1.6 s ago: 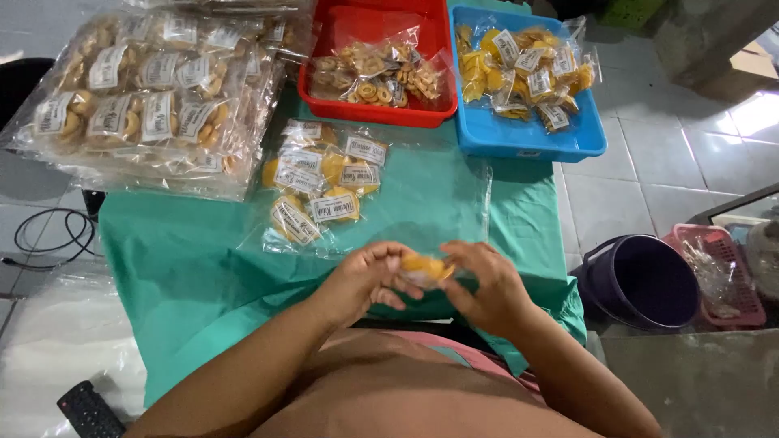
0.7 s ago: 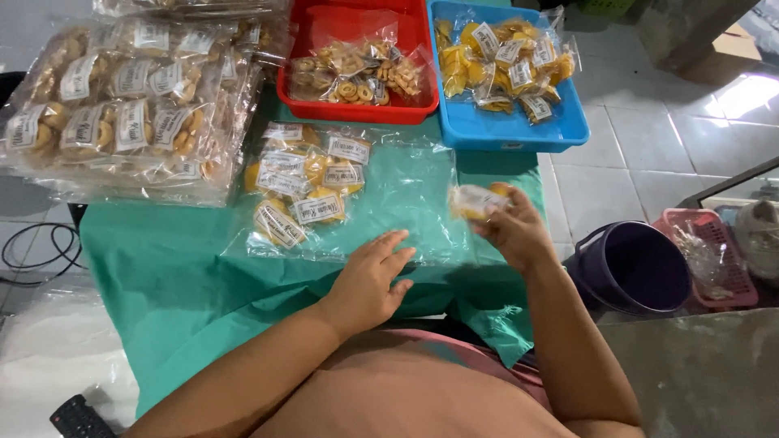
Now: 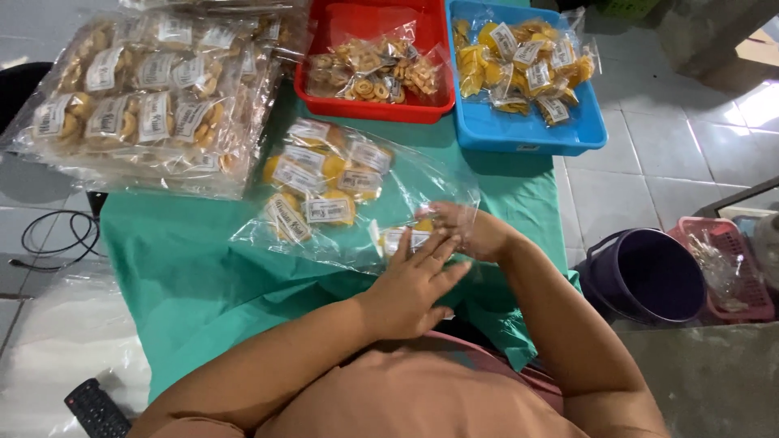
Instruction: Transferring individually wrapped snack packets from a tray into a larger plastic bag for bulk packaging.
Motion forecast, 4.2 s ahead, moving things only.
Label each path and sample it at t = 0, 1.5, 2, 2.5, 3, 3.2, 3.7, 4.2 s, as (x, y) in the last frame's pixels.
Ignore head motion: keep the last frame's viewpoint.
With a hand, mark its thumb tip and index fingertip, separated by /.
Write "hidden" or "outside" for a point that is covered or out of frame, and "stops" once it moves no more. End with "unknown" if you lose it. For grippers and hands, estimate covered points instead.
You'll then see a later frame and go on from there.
large clear plastic bag: (363, 201) (371, 221) (374, 219) (372, 210) (366, 201) (358, 196) (365, 190) (365, 190)
labeled yellow chip packet: (405, 240) (313, 240) (311, 240) (327, 213) stops
blue plastic tray: (526, 79) (526, 79) (526, 79) (526, 79) (526, 79) (526, 79) (529, 83) (527, 99)
left hand: (450, 311)/(471, 263) (333, 244)/(320, 250) (333, 244)/(327, 249) (341, 255)/(365, 289) (369, 251)/(362, 216) (366, 228)/(351, 195) (399, 264)/(410, 228) (401, 272)/(410, 228)
right hand: (434, 242)/(414, 205) (388, 252)/(368, 211) (370, 262)/(363, 248) (364, 249)/(344, 224) (455, 230)/(443, 213) (510, 189)/(504, 176) (499, 160)/(502, 144) (514, 89)/(532, 61)

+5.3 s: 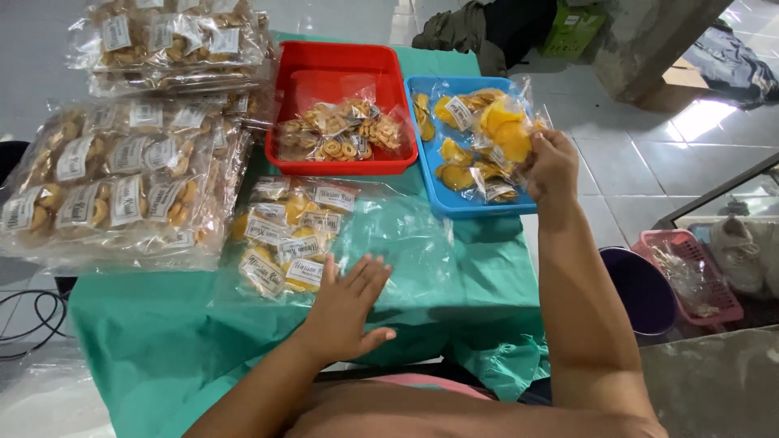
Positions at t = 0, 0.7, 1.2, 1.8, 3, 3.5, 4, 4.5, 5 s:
labeled yellow chip packet: (508, 129) (377, 283) (368, 286) (358, 281) (373, 337) (353, 346) (379, 292) (406, 332) (507, 254)
left hand: (396, 334)/(390, 269) (363, 284)/(361, 270) (342, 283)/(345, 274) (332, 281)/(333, 272) (370, 301)/(369, 278) (347, 291)/(354, 280) (363, 302)/(356, 279) (381, 331)/(380, 281) (382, 317)/(383, 278)
right hand: (537, 130)/(535, 135) (590, 405)/(535, 355) outside (521, 213)/(525, 203) (391, 283)/(386, 273) (393, 317)/(366, 304) (393, 298)/(395, 310) (420, 315)/(392, 300) (528, 257)/(521, 239)

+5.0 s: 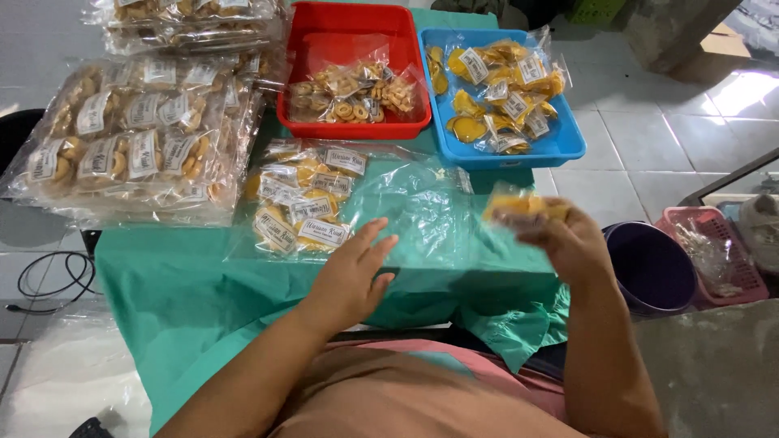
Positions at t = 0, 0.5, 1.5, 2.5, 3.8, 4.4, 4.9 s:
labeled yellow chip packet: (521, 211) (425, 184) (378, 163) stops
labeled yellow chip packet: hidden hidden (504, 139) (501, 131) (385, 285) (400, 252) (487, 220)
left hand: (393, 272)/(395, 235) (391, 302)/(407, 272) (389, 312)/(408, 278) (396, 271)/(399, 232) (376, 248)/(386, 239) (379, 256)/(380, 252) (385, 264)/(385, 242)
right hand: (543, 218)/(537, 201) (444, 187)/(436, 176) (391, 194)/(378, 172) (494, 140)/(487, 130) (413, 264)/(395, 262) (416, 258)/(412, 263) (511, 218)/(509, 189)

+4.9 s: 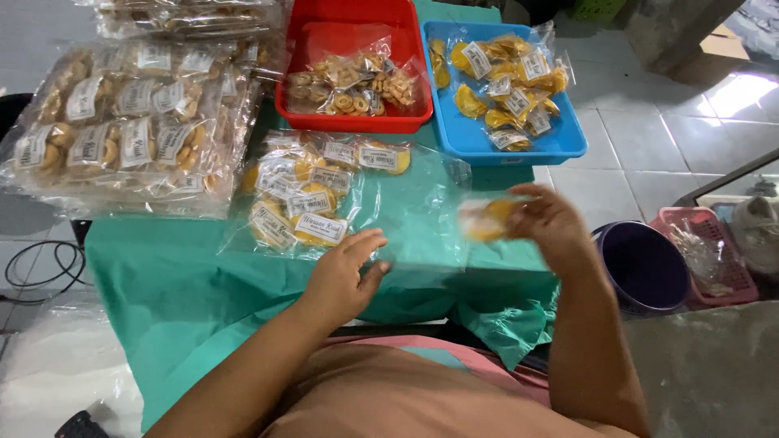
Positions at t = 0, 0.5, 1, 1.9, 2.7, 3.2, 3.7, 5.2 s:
labeled yellow chip packet: (489, 219) (425, 194) (386, 175) (379, 163) stops
labeled yellow chip packet: hidden hidden hidden hidden (494, 98) (380, 232) (387, 272) (402, 197)
left hand: (386, 262)/(386, 239) (391, 286)/(400, 263) (388, 290)/(398, 263) (387, 293)/(397, 267) (386, 264)/(384, 225) (372, 246)/(359, 224) (388, 282)/(390, 244) (386, 294)/(394, 259)
right hand: (513, 218)/(512, 188) (445, 181)/(436, 182) (410, 190)/(412, 177) (521, 143)/(513, 136) (534, 135)/(514, 115) (442, 256)/(418, 233) (405, 286)/(401, 272) (426, 195)/(415, 173)

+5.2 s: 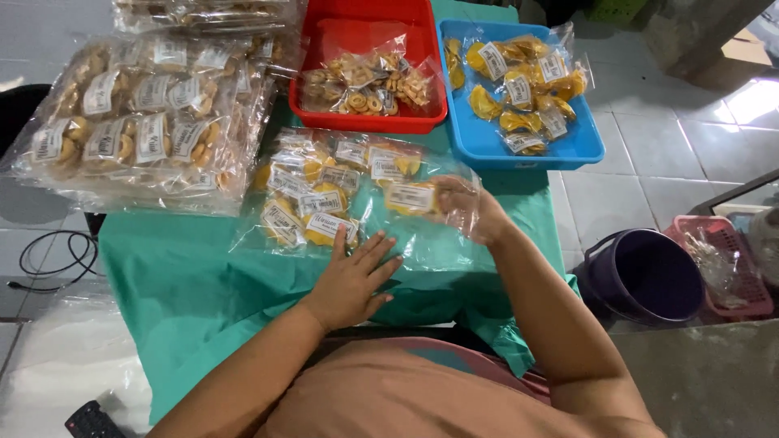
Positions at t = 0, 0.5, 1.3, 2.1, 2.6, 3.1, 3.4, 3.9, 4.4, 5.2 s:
large clear plastic bag: (363, 200) (362, 199) (363, 196) (363, 196) (363, 196) (363, 196) (363, 196) (362, 197) (361, 198) (385, 237)
labeled yellow chip packet: (413, 198) (380, 191) stops
labeled yellow chip packet: (554, 116) (554, 116) (555, 111) (398, 242) (412, 273) (411, 248) (471, 219) (434, 224) (391, 221) (430, 227)
left hand: (393, 295)/(403, 260) (402, 297)/(403, 257) (409, 278)/(404, 232) (410, 251)/(410, 225) (419, 273)/(411, 244) (400, 245)/(392, 242) (419, 272)/(412, 242) (404, 287)/(404, 262) (405, 300)/(405, 278) (358, 296)/(362, 259)
right hand: (436, 197)/(426, 174) (421, 195)/(420, 185) (551, 137)/(545, 121) (442, 230)/(435, 186) (425, 274)/(410, 249) (423, 270)/(427, 239) (479, 228)/(484, 205) (445, 223)/(441, 201) (418, 229)/(409, 193) (431, 279)/(432, 264)

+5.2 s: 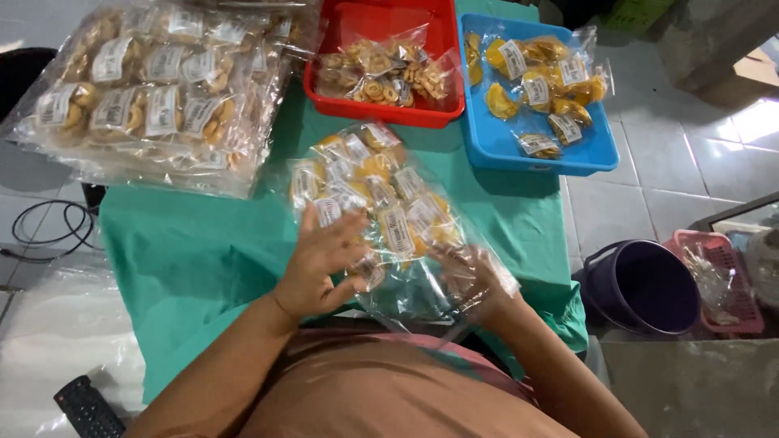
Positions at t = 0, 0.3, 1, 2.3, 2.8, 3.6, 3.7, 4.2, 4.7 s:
large clear plastic bag: (396, 231) (393, 232) (408, 219) (415, 201) (424, 190) (427, 197) (426, 196) (425, 189) (424, 185)
left hand: (366, 288)/(372, 251) (319, 256)/(298, 253) (409, 314)/(409, 313) (372, 169)/(355, 144) (364, 142)/(367, 129) (329, 130)/(308, 114) (328, 128)/(310, 108) (328, 159)/(320, 124) (337, 198)/(328, 163)
right hand: (437, 277)/(439, 261) (431, 266)/(431, 245) (436, 216)/(434, 158) (418, 182)/(404, 167) (411, 166)/(401, 164) (410, 182)/(393, 164) (409, 183)/(389, 163) (399, 186)/(375, 165) (403, 191)/(388, 178)

